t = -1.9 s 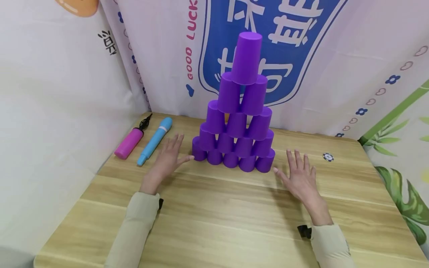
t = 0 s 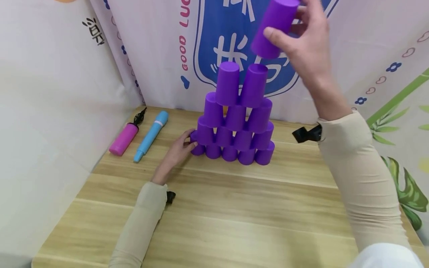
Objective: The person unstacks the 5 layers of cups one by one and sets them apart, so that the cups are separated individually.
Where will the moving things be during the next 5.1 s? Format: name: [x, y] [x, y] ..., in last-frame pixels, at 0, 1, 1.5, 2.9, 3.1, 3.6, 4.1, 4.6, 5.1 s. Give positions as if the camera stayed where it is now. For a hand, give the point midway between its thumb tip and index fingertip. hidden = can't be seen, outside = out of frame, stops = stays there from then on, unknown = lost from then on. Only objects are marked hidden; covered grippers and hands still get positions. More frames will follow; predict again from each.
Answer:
purple plastic cup: [274, 27] [301, 141] [303, 146] [292, 150] stops
purple plastic cup: [253, 86] [253, 86] [253, 86] [253, 86] [253, 86] [253, 85] [264, 81] [309, 88] [343, 111]
right hand: [274, 13] [298, 136] [301, 141] [263, 71] [258, 72] [253, 77] [262, 72] [309, 80] [344, 105]

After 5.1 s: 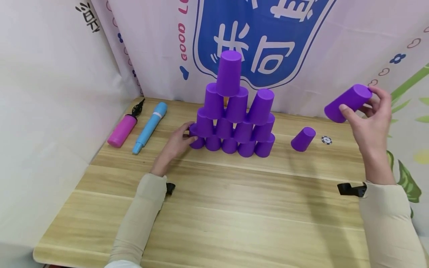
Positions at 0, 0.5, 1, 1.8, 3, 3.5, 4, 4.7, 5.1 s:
purple plastic cup: [347, 103] [344, 132] [329, 145] [324, 148] [320, 148] stops
purple plastic cup: [229, 73] [229, 73] [229, 73] [229, 73] [229, 73] [228, 72] [227, 73] [267, 68] [313, 74]
right hand: [348, 98] [344, 126] [328, 140] [324, 142] [267, 73] [228, 61] [222, 66] [265, 61] [311, 70]

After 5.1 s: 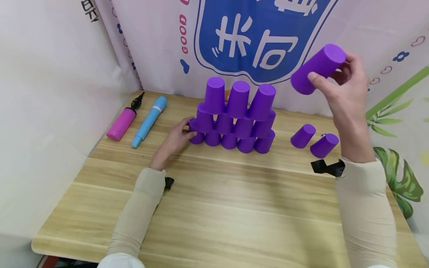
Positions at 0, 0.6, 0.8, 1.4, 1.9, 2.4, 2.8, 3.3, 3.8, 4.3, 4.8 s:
purple plastic cup: [318, 69] [347, 99] [354, 106] [361, 128] [352, 142] [348, 148] [347, 149] [334, 146] stops
right hand: [315, 65] [346, 95] [352, 104] [359, 124] [350, 138] [346, 144] [350, 144] [339, 106] [270, 93] [256, 97] [267, 97]

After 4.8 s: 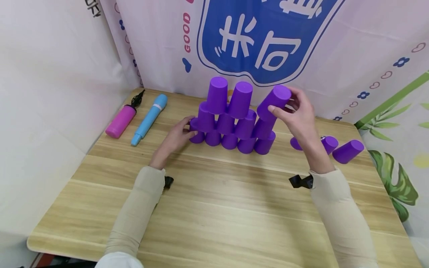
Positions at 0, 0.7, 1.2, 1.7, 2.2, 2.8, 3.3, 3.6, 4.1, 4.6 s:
purple plastic cup: [273, 103] [338, 127] [355, 146] [349, 155] [342, 158] [338, 158] [325, 156] stops
right hand: [270, 98] [336, 123] [355, 142] [348, 152] [340, 154] [339, 156] [350, 154] [349, 132] [282, 95] [243, 88]

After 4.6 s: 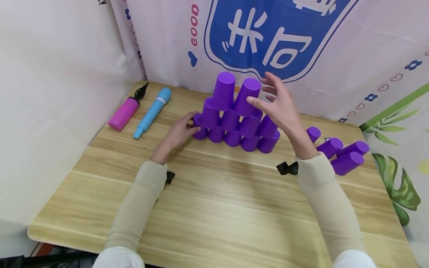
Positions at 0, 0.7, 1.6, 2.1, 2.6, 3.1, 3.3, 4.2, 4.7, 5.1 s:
purple plastic cup: [247, 97] [247, 97] [325, 102] [338, 134] [326, 150] [320, 154] [318, 154] stops
right hand: [251, 86] [242, 89] [321, 96] [335, 128] [325, 146] [318, 147] [316, 147] [325, 141] [293, 104] [239, 85]

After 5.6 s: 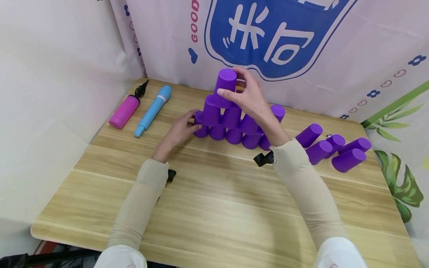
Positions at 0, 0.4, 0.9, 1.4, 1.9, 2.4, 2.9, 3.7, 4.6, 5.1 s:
purple plastic cup: [225, 87] [225, 87] [245, 87] [284, 97] [323, 116] [339, 140] [348, 153] [334, 160] stops
right hand: [220, 80] [220, 81] [242, 80] [283, 90] [321, 110] [337, 133] [347, 147] [334, 155] [336, 155] [310, 127]

